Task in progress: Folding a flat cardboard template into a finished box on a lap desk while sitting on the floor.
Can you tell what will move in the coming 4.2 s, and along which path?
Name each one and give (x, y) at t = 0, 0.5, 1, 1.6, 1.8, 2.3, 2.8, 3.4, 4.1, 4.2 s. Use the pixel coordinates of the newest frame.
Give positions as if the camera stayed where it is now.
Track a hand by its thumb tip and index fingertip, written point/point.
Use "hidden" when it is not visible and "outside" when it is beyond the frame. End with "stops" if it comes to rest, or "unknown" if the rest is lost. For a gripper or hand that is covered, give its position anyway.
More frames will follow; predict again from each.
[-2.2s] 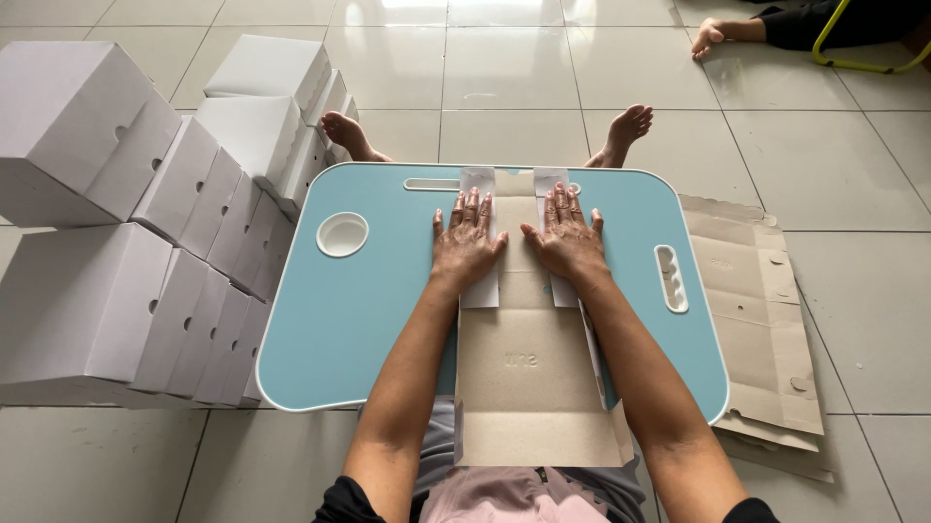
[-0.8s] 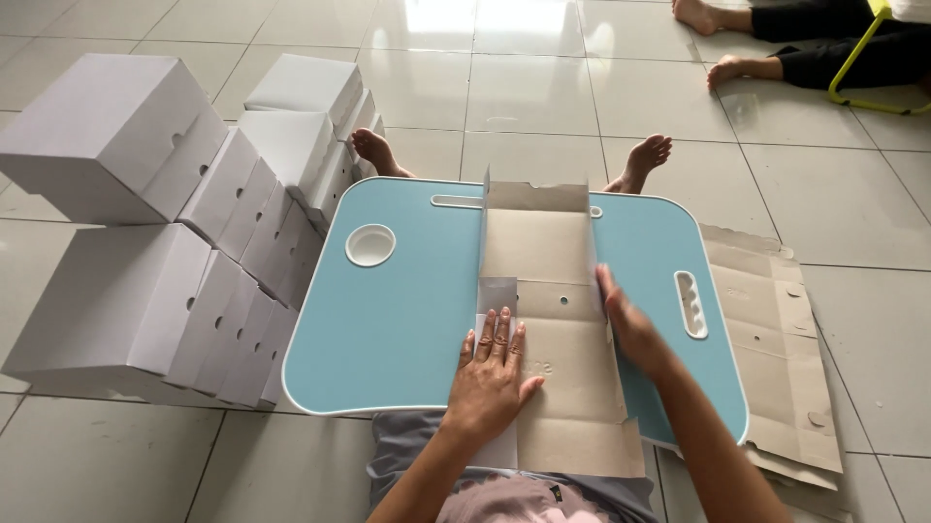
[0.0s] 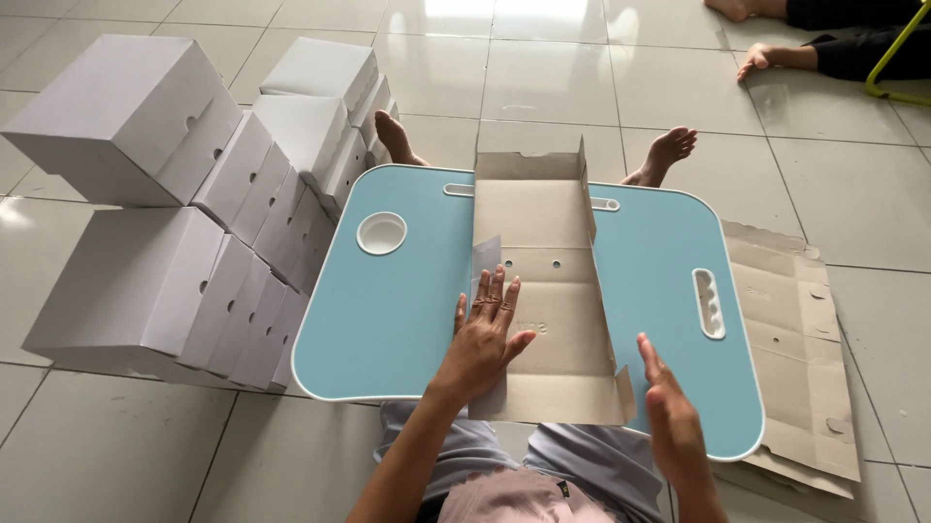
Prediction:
left hand: (532, 334)/(515, 282) (537, 444)/(520, 373) (495, 403)/(493, 365) (471, 373)/(475, 350) (458, 370)/(471, 340) (583, 425)/(573, 406) (588, 411)/(585, 390) (578, 408)/(578, 387) stops
right hand: (654, 390)/(644, 344) (572, 424)/(574, 373) (589, 417)/(602, 376) (614, 381)/(611, 372) (616, 381)/(624, 397) (593, 382)/(605, 395) (600, 396)/(594, 385) (599, 398)/(595, 384) (602, 395)/(607, 371) (600, 395)/(606, 371)

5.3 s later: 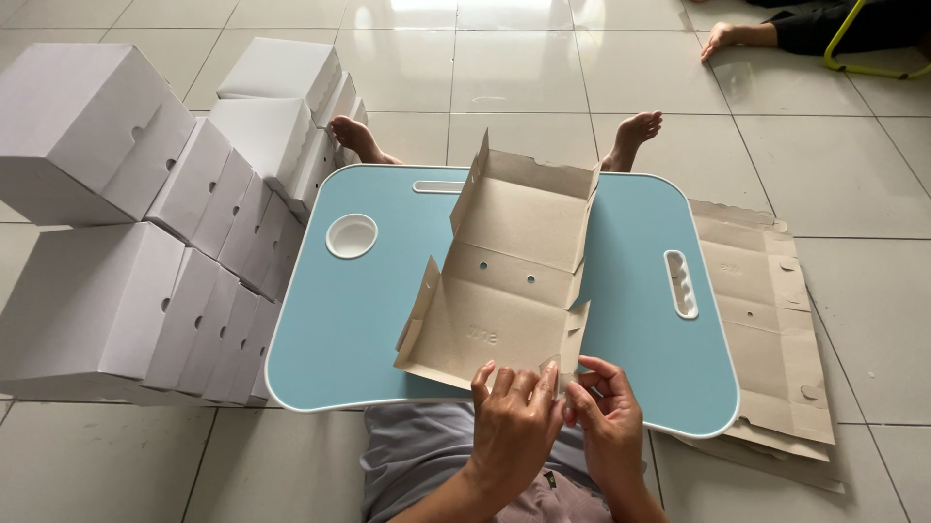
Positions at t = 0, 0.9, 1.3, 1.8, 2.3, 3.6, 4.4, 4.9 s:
white and brown cardboard box template: (508, 279) (510, 275) (522, 273) (546, 274) (552, 275) stops
left hand: (565, 397)/(555, 363) (557, 411)/(578, 375) (479, 352)/(497, 328) (494, 372)/(498, 356) (502, 384)/(506, 371) (514, 391)/(511, 381) (520, 388)/(512, 381) (509, 381)/(498, 360)
right hand: (573, 386)/(579, 363) (575, 390)/(564, 370) (608, 379)/(601, 358) (552, 403)/(557, 366) (527, 397)/(526, 363) (546, 396)/(539, 371) (542, 397)/(530, 373) (537, 398)/(528, 372)

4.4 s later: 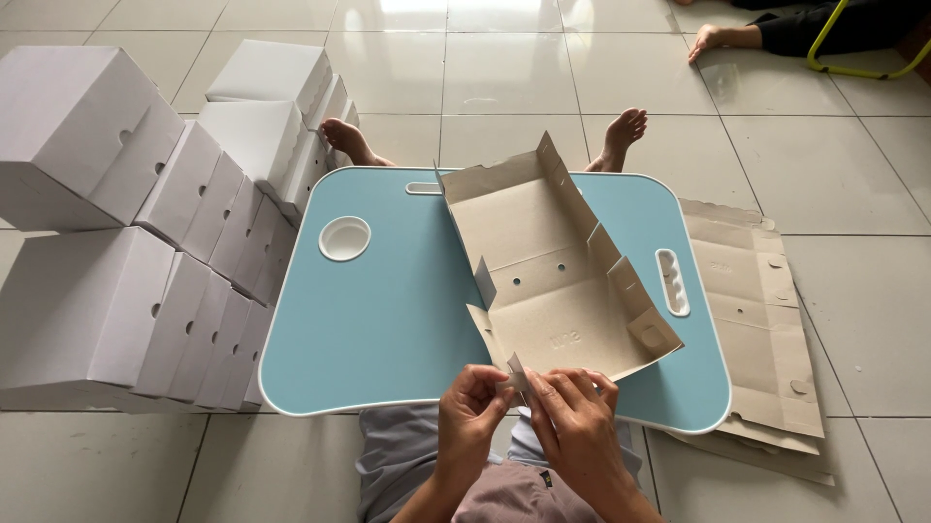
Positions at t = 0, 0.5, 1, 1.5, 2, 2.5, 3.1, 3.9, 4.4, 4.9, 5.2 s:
white and brown cardboard box template: (547, 276) (548, 276) (541, 276) (534, 275) (525, 267) (494, 232) (502, 237) (501, 238) (502, 240) (515, 245) (519, 244)
left hand: (513, 389)/(506, 382) (503, 382)/(492, 361) (498, 372)/(493, 349) (500, 279)/(510, 258) (585, 252)/(581, 242) (538, 236)/(550, 221) (543, 252)/(556, 241) (555, 259)/(558, 253) (563, 273)/(567, 268) (440, 244)/(430, 240) (445, 250)/(444, 235)
right hand: (536, 397)/(524, 374) (531, 399)/(521, 373) (509, 410)/(500, 388) (624, 298)/(623, 308) (589, 277)/(603, 311) (574, 244)/(576, 256) (572, 242)/(575, 255) (572, 237)/(576, 243) (571, 238)/(572, 234) (585, 236)/(583, 226) (540, 223)/(537, 215)

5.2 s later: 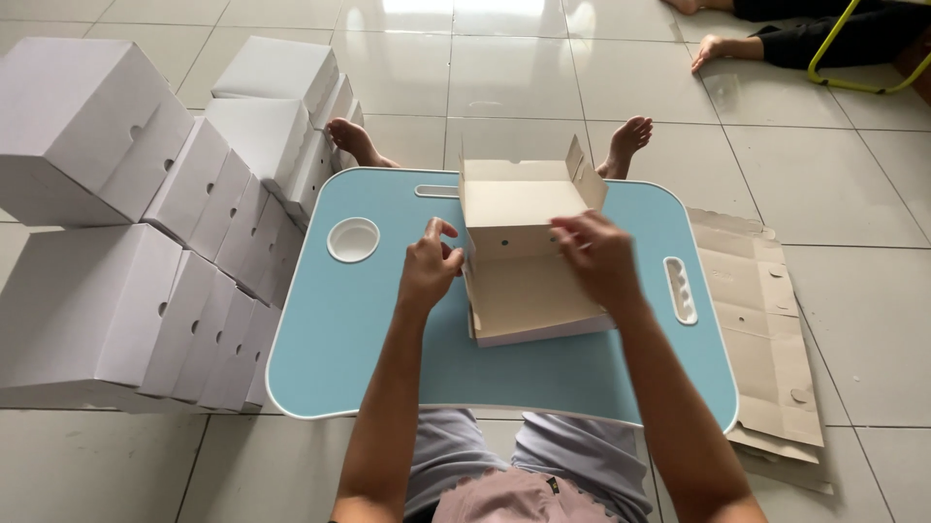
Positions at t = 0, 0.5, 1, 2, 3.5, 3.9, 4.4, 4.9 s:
white and brown cardboard box template: (532, 250) (546, 247) (558, 245) (552, 244) (550, 243) (548, 243) (544, 247) (524, 240)
left hand: (457, 254)/(456, 239) (472, 250)/(474, 233) (481, 244)/(482, 232) (482, 243)/(477, 233) (475, 242)/(467, 234) (476, 233)/(470, 237) (458, 197)/(472, 206) (489, 208)/(483, 192)
right hand: (555, 229)/(552, 222) (510, 259)/(498, 243) (512, 263)/(505, 236) (504, 254)/(495, 241) (502, 255)/(489, 242) (497, 270)/(476, 255) (610, 212)/(611, 196) (584, 219)/(588, 197)

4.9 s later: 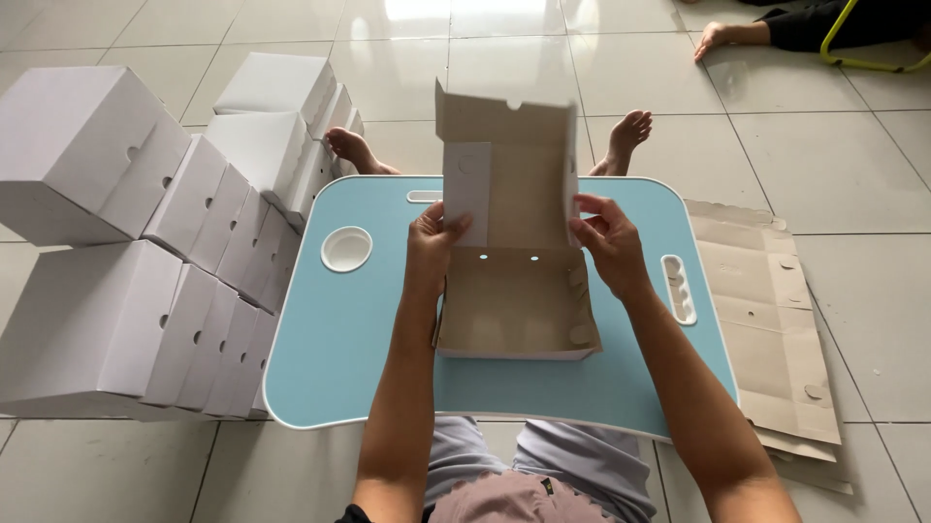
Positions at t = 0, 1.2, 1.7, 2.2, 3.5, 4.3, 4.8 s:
white and brown cardboard box template: (512, 244) (469, 262) (455, 263) (461, 259) (459, 263) (459, 261) (475, 256)
left hand: (476, 213)/(470, 198) (529, 244)/(536, 245) (541, 241)/(539, 240) (543, 248)/(543, 242) (543, 251)/(543, 253) (540, 250)/(543, 249) (558, 269)/(568, 230)
right hand: (573, 220)/(579, 198) (541, 267)/(554, 233) (555, 245)/(550, 239) (558, 246)/(556, 239) (562, 246)/(555, 242) (557, 250)/(563, 242) (552, 254)/(567, 233)

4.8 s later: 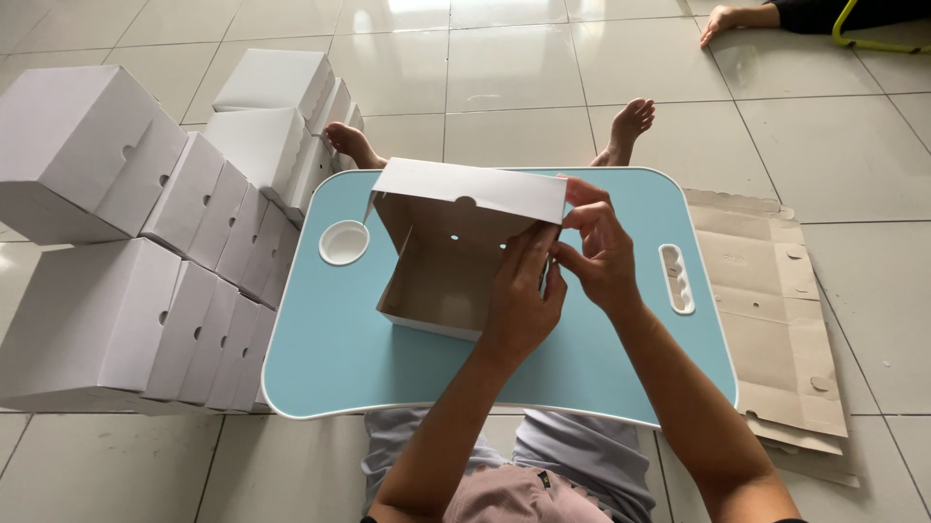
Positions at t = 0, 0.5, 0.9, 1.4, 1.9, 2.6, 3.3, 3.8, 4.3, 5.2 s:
white and brown cardboard box template: (465, 247) (524, 250) (549, 257) (568, 262) (546, 247) (566, 227) (560, 227) (568, 236) (572, 239) (547, 253)
left hand: (550, 260)/(557, 220) (479, 252)/(430, 178) (525, 268)/(482, 200) (506, 277)/(521, 256) (483, 249)/(495, 236) (497, 230)/(494, 225) (499, 238)/(495, 234) (491, 242)/(488, 241) (506, 244)/(493, 254) (463, 232)/(462, 250)
right hand: (543, 245)/(558, 223) (617, 200)/(619, 189) (530, 285)/(547, 255) (584, 233)/(593, 260) (546, 192)/(549, 191) (512, 223)/(514, 232) (515, 233)/(507, 239) (517, 248)/(508, 233) (524, 250)/(524, 227) (549, 271)/(543, 258)

